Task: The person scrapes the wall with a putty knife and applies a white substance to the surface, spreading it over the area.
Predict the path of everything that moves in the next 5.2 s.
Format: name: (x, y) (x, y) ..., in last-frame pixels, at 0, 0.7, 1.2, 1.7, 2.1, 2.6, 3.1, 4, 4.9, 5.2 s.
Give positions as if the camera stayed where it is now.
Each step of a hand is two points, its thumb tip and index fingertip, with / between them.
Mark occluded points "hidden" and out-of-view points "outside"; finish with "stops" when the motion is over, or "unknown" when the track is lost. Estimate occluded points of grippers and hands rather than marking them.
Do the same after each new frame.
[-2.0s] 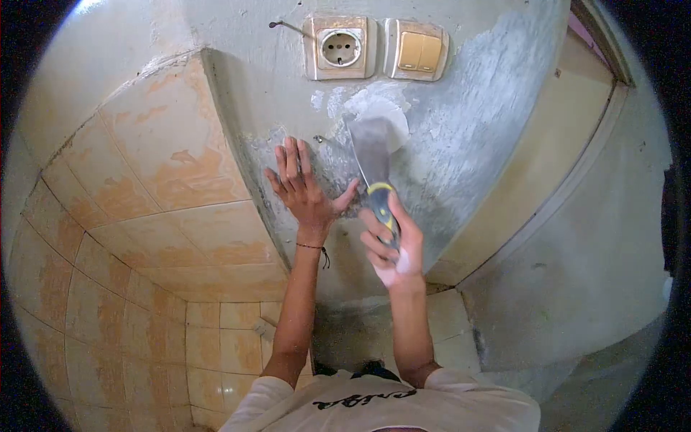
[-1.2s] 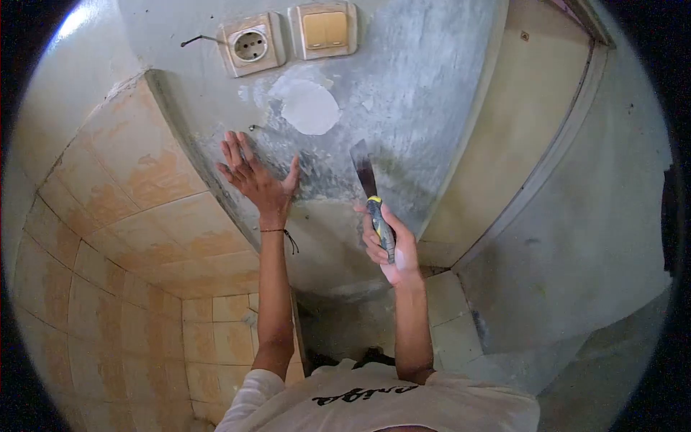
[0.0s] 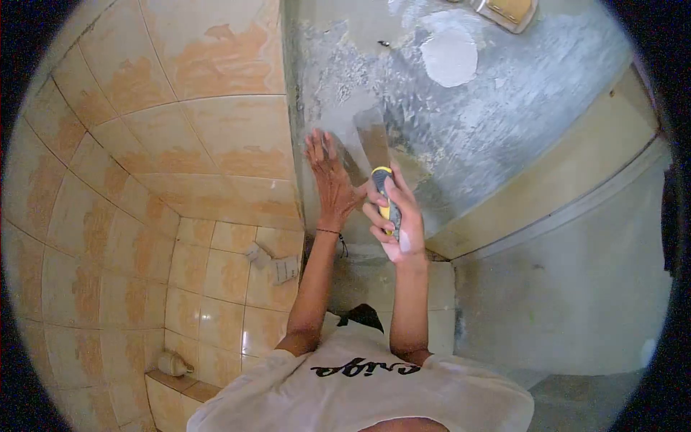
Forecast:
putty knife with grey and yellow handle: (381, 173) (383, 175) (415, 179) (418, 174) (419, 163) (379, 151) (378, 163) (383, 156) (375, 158) (376, 159)
left hand: (381, 177)/(327, 132) (371, 168)/(338, 117) (384, 179)/(330, 134) (384, 185)/(322, 156) (383, 182)/(321, 156) unknown
right hand: (395, 178)/(383, 154) (394, 184)/(383, 166) (410, 195)/(415, 176) (415, 192)/(432, 176) (433, 161)/(459, 156) (412, 139)/(412, 157) (388, 152)/(392, 166) (396, 157)/(404, 162) (396, 150)/(392, 170) (389, 147)/(393, 164)

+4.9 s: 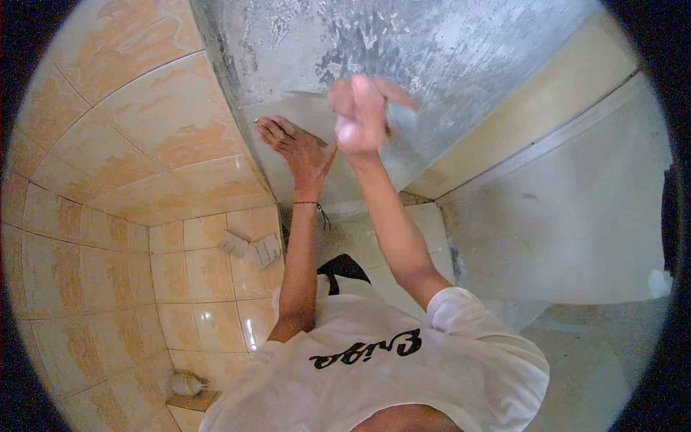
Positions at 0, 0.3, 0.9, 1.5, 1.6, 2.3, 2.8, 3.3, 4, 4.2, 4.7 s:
putty knife with grey and yellow handle: (337, 97) (338, 99) (331, 100) (333, 100) (345, 104) (319, 102) (327, 102) (352, 95) (353, 97) (363, 107) (337, 98)
right hand: (364, 82)/(364, 109) (352, 80)/(362, 101) (352, 84)/(363, 106) (355, 80)/(362, 104) (376, 88)/(378, 113) (337, 90)/(343, 110) (339, 94)/(356, 121) (390, 82)/(392, 108) (378, 91)/(386, 111) (394, 110)/(398, 123) (361, 95)/(379, 110)

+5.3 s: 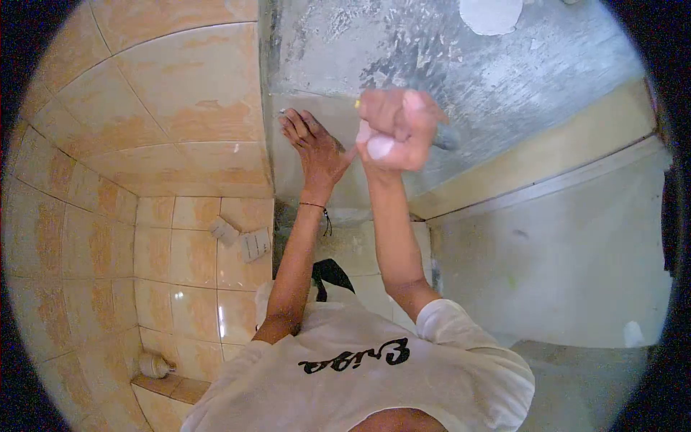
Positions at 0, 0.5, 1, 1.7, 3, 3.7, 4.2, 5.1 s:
putty knife with grey and yellow handle: (365, 106) (406, 109) (407, 110) (457, 126) (439, 116) (441, 127) (450, 149) (477, 138)
right hand: (395, 103)/(393, 122) (431, 127)/(437, 122) (433, 119)/(435, 128) (504, 142)/(490, 161) (484, 103)/(467, 130) (473, 128)/(459, 151) (456, 131)/(453, 138) (490, 147)/(482, 121)

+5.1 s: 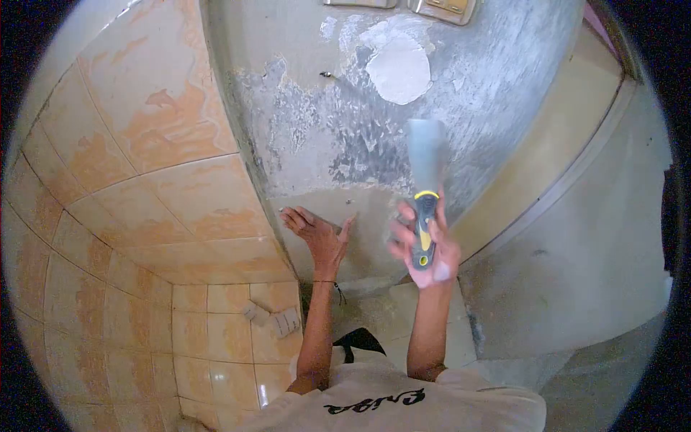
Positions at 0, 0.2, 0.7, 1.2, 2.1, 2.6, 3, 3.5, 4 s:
putty knife with grey and yellow handle: (426, 195) (417, 169) (395, 154) (391, 139) (385, 159) (398, 153) (408, 154) (401, 140) (390, 148)
left hand: (352, 217)/(295, 207) (353, 217)/(295, 207) (363, 217)/(294, 199) (345, 160)/(286, 126) (333, 147)/(289, 110) unknown
right hand: (433, 202)/(433, 177) (435, 179)/(414, 148) (416, 161)/(395, 128) (414, 145)/(392, 115) (405, 161)/(385, 132) (415, 158)/(395, 129) (429, 157)/(400, 131) (426, 145)/(391, 123) (408, 149)/(384, 128)

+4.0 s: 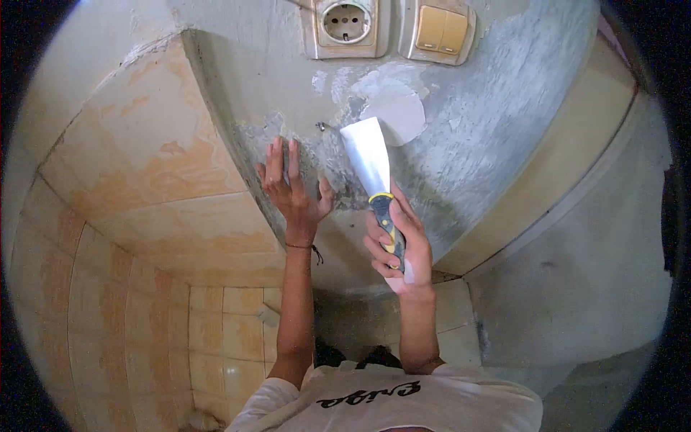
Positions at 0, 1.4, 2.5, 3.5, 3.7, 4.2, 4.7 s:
putty knife with grey and yellow handle: (380, 197) (367, 197) stops
right hand: (394, 201)/(377, 174) (384, 202)/(368, 170) (384, 204)/(367, 175) (377, 210)/(365, 179) (378, 208)/(366, 179) (378, 202)/(363, 172) (384, 204)/(368, 176)

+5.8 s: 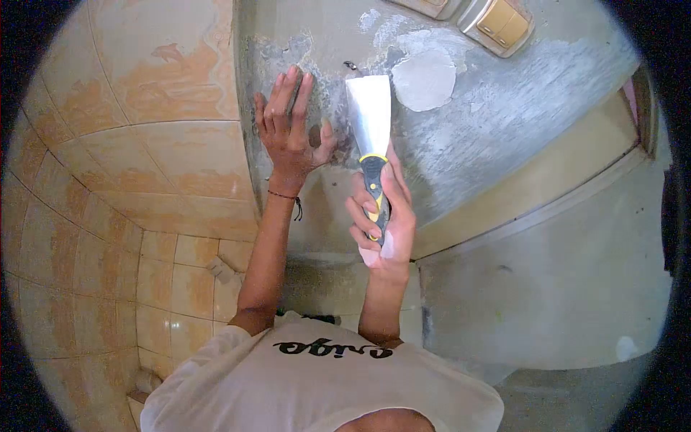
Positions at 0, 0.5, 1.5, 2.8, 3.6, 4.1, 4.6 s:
right hand: (393, 163)/(379, 131) (390, 165)/(375, 133) (389, 167)/(370, 135) (386, 168)/(368, 135) (390, 162)/(372, 132) (386, 162)/(367, 131) (382, 164)/(363, 133)

